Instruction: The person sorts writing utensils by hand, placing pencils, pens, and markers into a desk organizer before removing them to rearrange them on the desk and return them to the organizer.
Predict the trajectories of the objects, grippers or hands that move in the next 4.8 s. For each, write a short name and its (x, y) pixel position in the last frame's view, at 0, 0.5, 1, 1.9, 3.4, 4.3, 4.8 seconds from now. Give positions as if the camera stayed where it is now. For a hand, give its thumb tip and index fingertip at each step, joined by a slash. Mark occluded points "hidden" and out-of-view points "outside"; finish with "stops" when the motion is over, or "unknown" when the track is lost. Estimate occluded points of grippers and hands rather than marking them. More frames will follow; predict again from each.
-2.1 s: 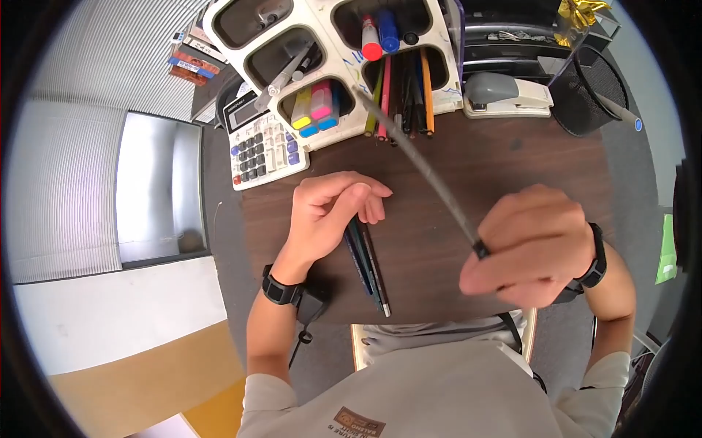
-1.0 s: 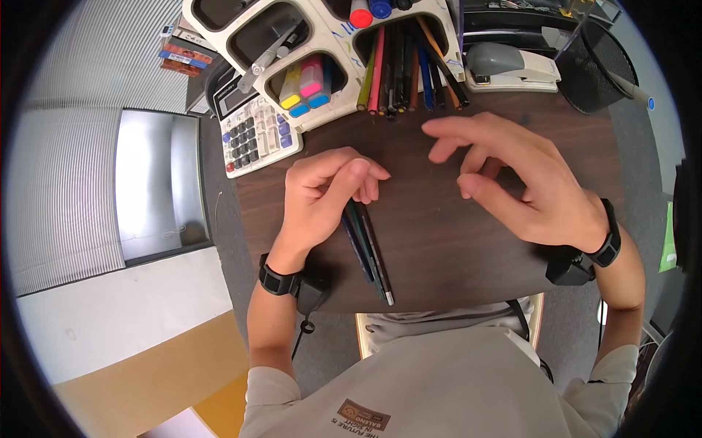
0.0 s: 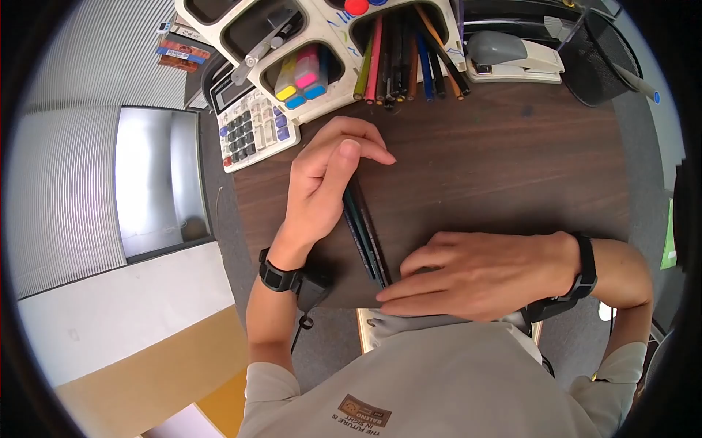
dark brown pencil with silver end: (370, 232) (401, 200) (421, 158) (475, 181) (448, 64) stops
dark green pencil: (361, 231) (361, 231) (361, 231) (361, 231) (361, 231) (361, 231) (388, 226)
left hand: (352, 141)/(383, 161) (344, 138)/(378, 157) (357, 145)/(380, 169) (359, 154)/(368, 150) (378, 165)/(349, 83) (376, 159)/(350, 83) (373, 154)/(345, 75)
right hand: (442, 309)/(399, 303) (444, 255)/(424, 243) (479, 169)/(474, 157) (567, 306)/(577, 288) (481, 137)/(443, 69) (445, 242)/(430, 236) (447, 298)/(431, 291)

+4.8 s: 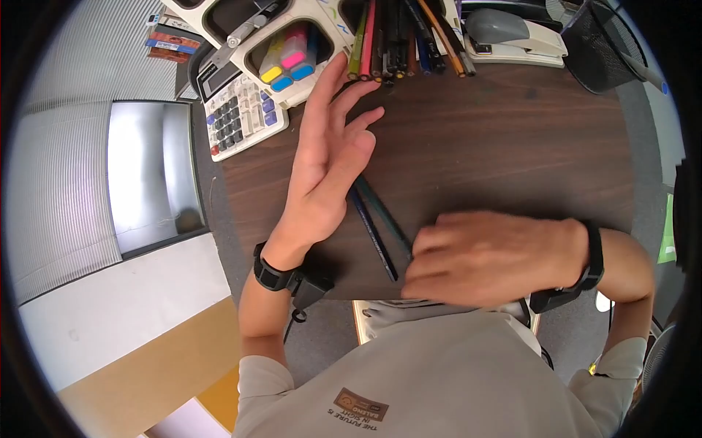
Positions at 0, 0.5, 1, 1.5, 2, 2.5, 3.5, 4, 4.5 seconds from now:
dark green pencil: (384, 216) (419, 145) (458, 118) (447, 25) (408, 30) (408, 30) hidden hidden hidden
dark blue pencil: (370, 224) (370, 224) (370, 224) (370, 224) (370, 224) (370, 224) (402, 157) (517, 93) (413, 41)
left hand: (366, 137)/(335, 53) (366, 136)/(341, 60) (336, 120)/(346, 69) (343, 128)/(348, 67) (341, 130)/(345, 66) (299, 130)/(330, 57) (309, 125)/(332, 60) (304, 126)/(342, 62) (334, 133)/(346, 64)
right hand: (447, 292)/(430, 285) (483, 150)/(481, 134) (613, 125)/(567, 87) (538, 104)/(513, 77) (493, 115)/(457, 63) (451, 254)/(418, 249) (464, 154)/(462, 142) unknown

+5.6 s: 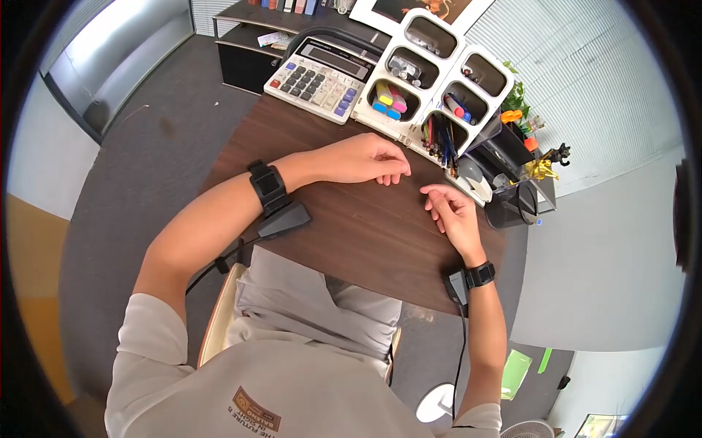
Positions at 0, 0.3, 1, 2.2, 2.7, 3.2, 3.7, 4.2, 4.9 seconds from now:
right hand: (432, 192)/(420, 191) (434, 189)/(424, 199) (436, 186)/(435, 210) (436, 194)/(443, 212) (437, 193)/(441, 212) (439, 196)/(439, 213) (435, 197)/(438, 213) stops

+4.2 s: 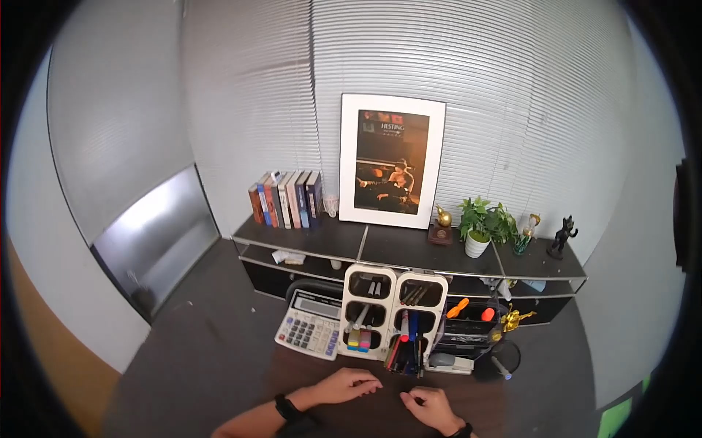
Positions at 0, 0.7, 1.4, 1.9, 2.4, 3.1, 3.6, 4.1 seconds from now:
right hand: (400, 397)/(408, 401) (401, 396)/(410, 400) (404, 394)/(411, 402) (407, 392)/(416, 402) (403, 394)/(410, 401) (404, 393)/(407, 377) (405, 393)/(418, 368) (407, 393)/(410, 376)

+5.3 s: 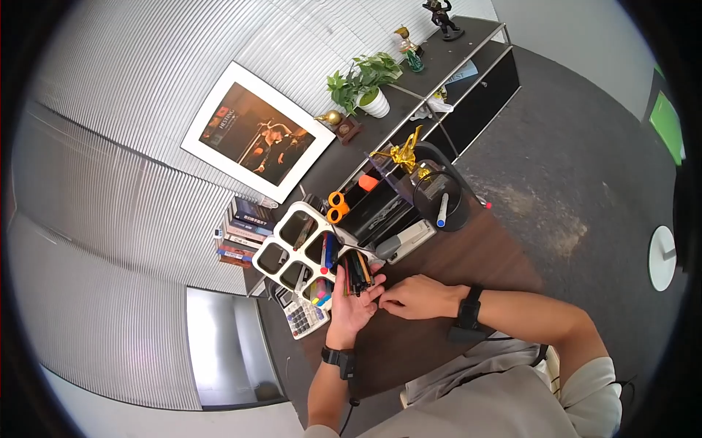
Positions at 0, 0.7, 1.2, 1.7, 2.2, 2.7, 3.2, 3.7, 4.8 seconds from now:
bunch of colored pencils: (356, 273) (353, 276) (370, 326) (372, 328) (375, 331) (382, 327) (385, 327) stops
left hand: (334, 267)/(374, 265) (357, 283)/(367, 282) (386, 347)/(398, 342) (388, 366)/(397, 341) (409, 371)/(410, 351) (394, 369)/(392, 363) (424, 378)/(397, 338) (433, 372)/(407, 330) (394, 368)/(377, 339)
right hand: (388, 306)/(387, 307) (390, 305)/(393, 305) (385, 299)/(376, 285) (385, 303)/(381, 299) stops

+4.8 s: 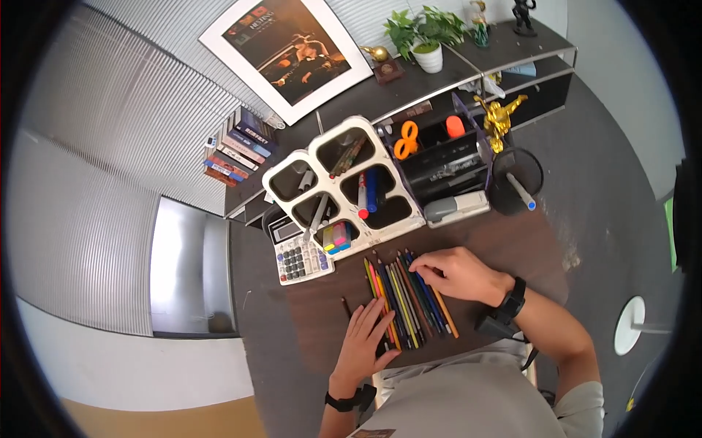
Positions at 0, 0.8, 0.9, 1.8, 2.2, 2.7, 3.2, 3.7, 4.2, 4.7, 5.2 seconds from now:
left hand: (403, 349)/(393, 311) (398, 331)/(390, 308) (396, 331)/(387, 310) (394, 325)/(388, 306) stops
right hand: (422, 273)/(416, 267) (421, 267)/(415, 266) (420, 267)/(414, 266) (419, 267)/(413, 267) (421, 268)/(414, 266) (420, 267)/(414, 266) (421, 267)/(415, 266) (419, 267)/(414, 267) (418, 266)/(414, 267) (460, 258)/(450, 250) (527, 206)/(527, 182)

